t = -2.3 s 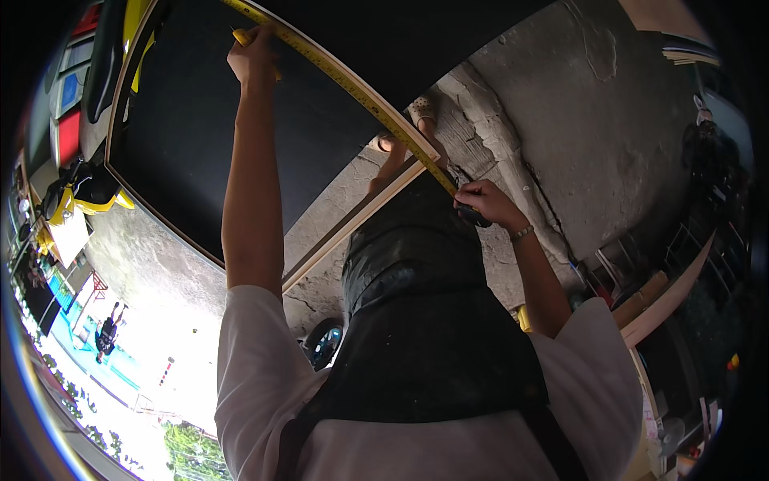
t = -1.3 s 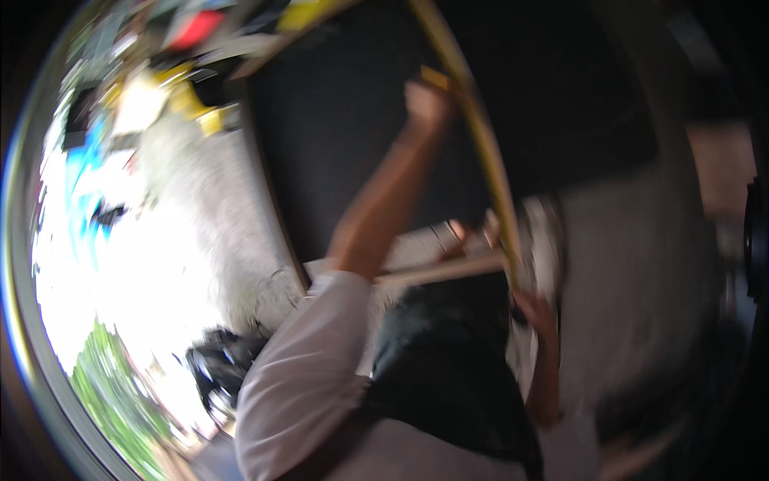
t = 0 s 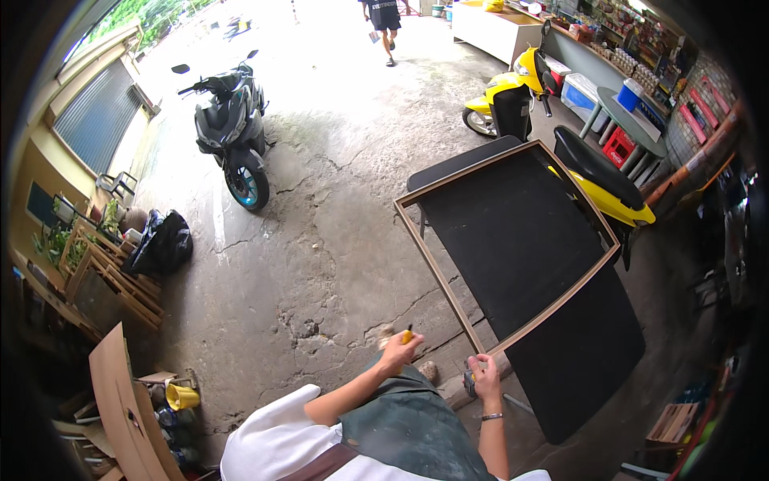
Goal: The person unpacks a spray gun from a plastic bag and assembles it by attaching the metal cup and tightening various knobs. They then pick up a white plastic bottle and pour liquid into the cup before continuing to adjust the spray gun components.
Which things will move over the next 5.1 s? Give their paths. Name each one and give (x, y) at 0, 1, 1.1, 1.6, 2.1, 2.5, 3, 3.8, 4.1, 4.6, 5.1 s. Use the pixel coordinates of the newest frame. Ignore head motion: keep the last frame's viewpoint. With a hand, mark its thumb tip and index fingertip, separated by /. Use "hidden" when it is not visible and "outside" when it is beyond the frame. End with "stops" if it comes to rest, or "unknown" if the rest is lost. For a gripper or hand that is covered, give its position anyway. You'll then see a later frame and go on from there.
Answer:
black and yellow tape measure: (471, 382) (441, 407) (443, 389) (417, 364) (432, 354) (448, 336) (450, 328) (460, 308) (441, 292) (333, 357) (276, 385)
yellow utility knife: (406, 337) (297, 410) (306, 399) (304, 410) (315, 402) (319, 412) (342, 436) (349, 426) (346, 433) (311, 423) (283, 447)
left hand: (423, 335)/(421, 341) (304, 406)/(304, 412) (312, 392)/(314, 399) (310, 405)/(313, 411) (324, 397)/(323, 404) (328, 407)/(330, 414) (349, 428)/(350, 436) (355, 422)/(352, 427) (348, 425)/(349, 430) (308, 417)/(311, 420) (271, 437)/(281, 440)
right hand: (471, 358)/(475, 359) (429, 398)/(439, 404) (428, 375)/(439, 381) (412, 342)/(413, 351) (431, 330)/(433, 329) (447, 314)/(457, 302) (446, 308)/(456, 295) (451, 291)/(460, 278) (433, 275)/(434, 268) (313, 343)/(315, 343) (256, 379)/(261, 380)

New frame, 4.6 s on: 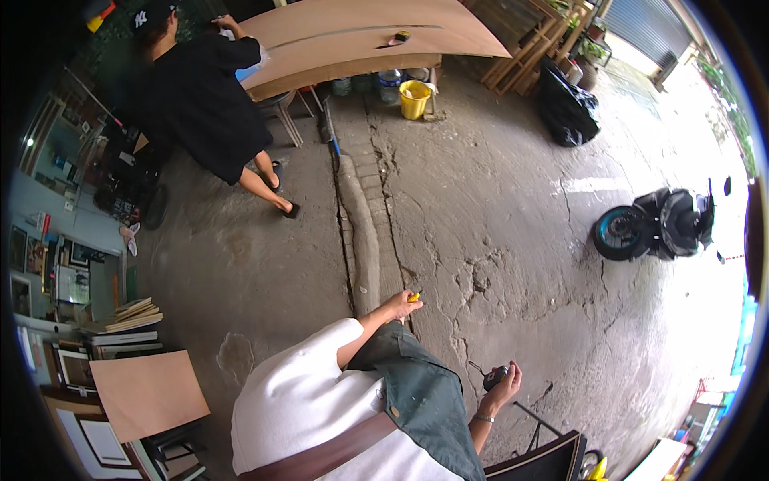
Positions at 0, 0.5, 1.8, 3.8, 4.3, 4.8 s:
black and yellow tape measure: (495, 378) (483, 311) (490, 166) (385, 73) (369, 62) (367, 50)
yellow utility knife: (411, 299) (391, 266) (482, 182) (393, 80) (373, 68) (369, 55)
left hand: (422, 304)/(413, 296) (407, 257)/(401, 266) (486, 149)/(498, 166) (371, 71)/(387, 71) (359, 60)/(372, 62) (360, 45)/(366, 51)
right hand: (515, 365)/(512, 361) (495, 288)/(490, 288) (490, 142)/(487, 137) unknown

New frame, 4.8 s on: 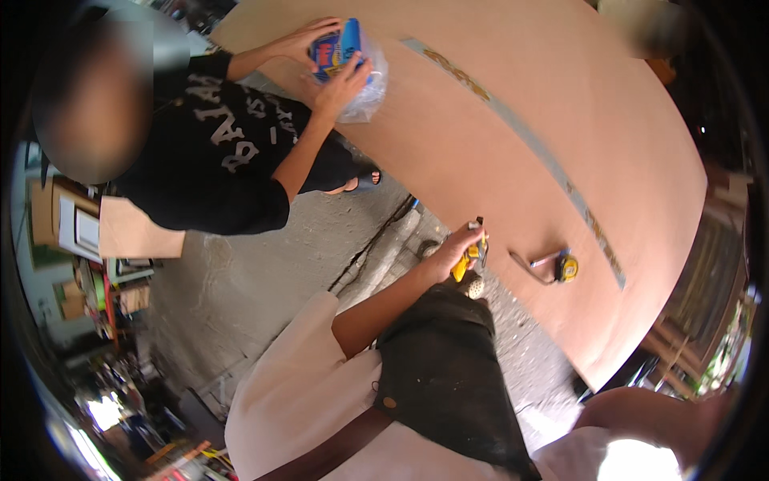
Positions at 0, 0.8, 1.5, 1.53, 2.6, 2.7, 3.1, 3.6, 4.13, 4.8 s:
black and yellow tape measure: (476, 249) (528, 207) (530, 197) (529, 197) (529, 201) (533, 198) (582, 211) (610, 195) (555, 246) (479, 274)
yellow utility knife: (461, 267) (447, 250) (291, 459) (290, 460) (364, 308) (395, 288) (529, 186) (530, 191) (526, 203) (526, 203)
left hand: (480, 228)/(482, 237) (459, 248)/(442, 242) (292, 451)/(294, 477) (291, 451)/(293, 478) (366, 302)/(360, 301) (427, 256)/(411, 245) (534, 208)/(525, 182) (522, 197)/(516, 182) (561, 251)/(550, 227) (453, 261)/(461, 257)

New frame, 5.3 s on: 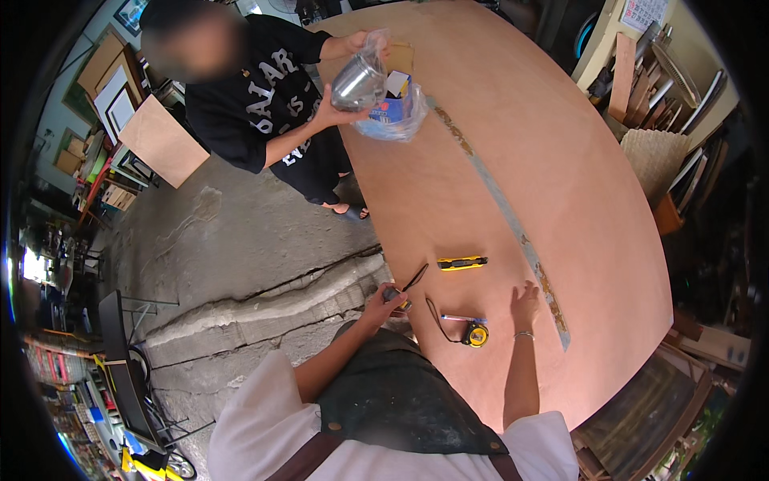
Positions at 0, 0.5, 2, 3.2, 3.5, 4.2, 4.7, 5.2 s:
black and yellow tape measure: (394, 296) (410, 300) (439, 284) stops
clear plastic zip bag: (362, 77) (362, 77) (406, 198) (418, 218) (416, 217) (411, 221) (412, 224) (416, 208)
metal spray gun with cup: (358, 84) (358, 84) (400, 199) (414, 214) (409, 211) (403, 212) (421, 228) (460, 240)
left hand: (403, 294)/(400, 290) (426, 311)/(414, 292) (398, 224)/(394, 222) (438, 251)/(432, 250) (438, 242)/(433, 241) (386, 216)/(382, 211) (381, 211)/(380, 212) (379, 197)/(375, 195)
right hand: (517, 289)/(530, 281) (496, 292)/(511, 278) (457, 254)/(459, 260) (436, 263)/(437, 267) (441, 265)/(442, 271) (401, 244)/(419, 218) (433, 250)/(450, 238) (494, 289)/(499, 279)

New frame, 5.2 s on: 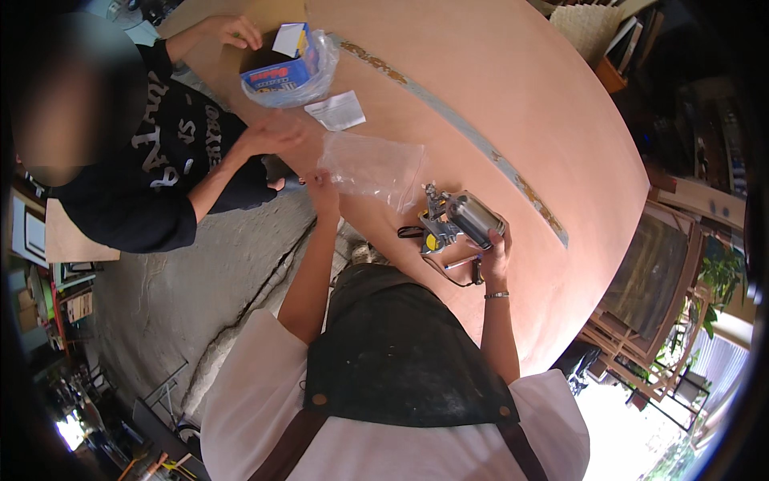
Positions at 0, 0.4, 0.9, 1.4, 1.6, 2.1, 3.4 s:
clear plastic zip bag: (373, 168) (390, 175) stops
metal spray gun with cup: (460, 216) (492, 217) (477, 220) (486, 233) (493, 244) (486, 267) (452, 254)
left hand: (324, 171)/(319, 170) (452, 222)/(452, 207) (442, 185)/(466, 188) (452, 270)/(466, 220) (436, 259)/(458, 226) (456, 236)/(483, 255) (445, 219)/(452, 227)
right hand: (493, 230)/(490, 213) (533, 240)/(523, 219) (537, 257)/(526, 224) (554, 275)/(540, 243) (562, 279)/(551, 248) (562, 267)/(543, 228) (473, 288)/(477, 260)

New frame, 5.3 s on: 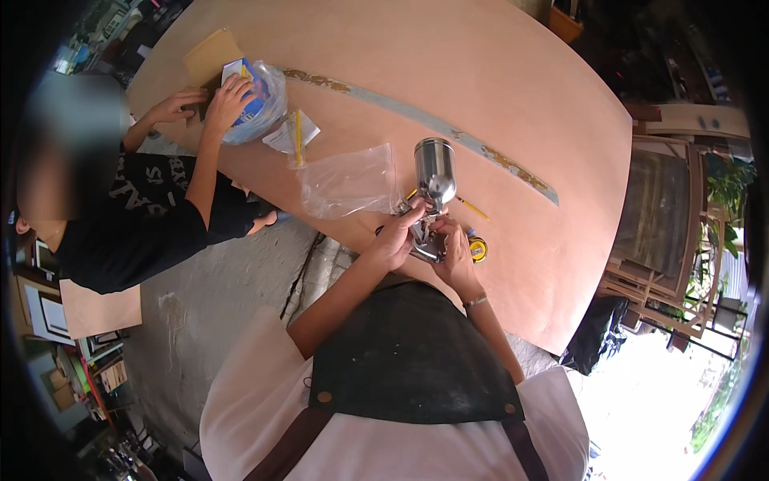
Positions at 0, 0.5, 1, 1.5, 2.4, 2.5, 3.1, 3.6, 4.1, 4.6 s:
metal spray gun with cup: (430, 207) (418, 207) (420, 208) (418, 215) (417, 214) (418, 213) (416, 241) (433, 267) (446, 252) (465, 252)
left hand: (421, 202)/(435, 199) (398, 201)/(426, 199) (375, 171)/(401, 162) (367, 171)/(396, 160) (364, 175)/(394, 159) (366, 175)/(395, 159) (382, 236)/(399, 150) (419, 287)/(433, 197) (412, 187)/(446, 185) (454, 253)/(466, 216)
right hand: (434, 252)/(439, 227) (431, 255)/(433, 241) (458, 245)/(433, 243) (494, 234)/(426, 256) (488, 237)/(432, 259) (488, 238)/(432, 259) (455, 302)/(428, 282) (437, 327)/(432, 299) (477, 303)/(448, 279) (503, 298)/(458, 295)

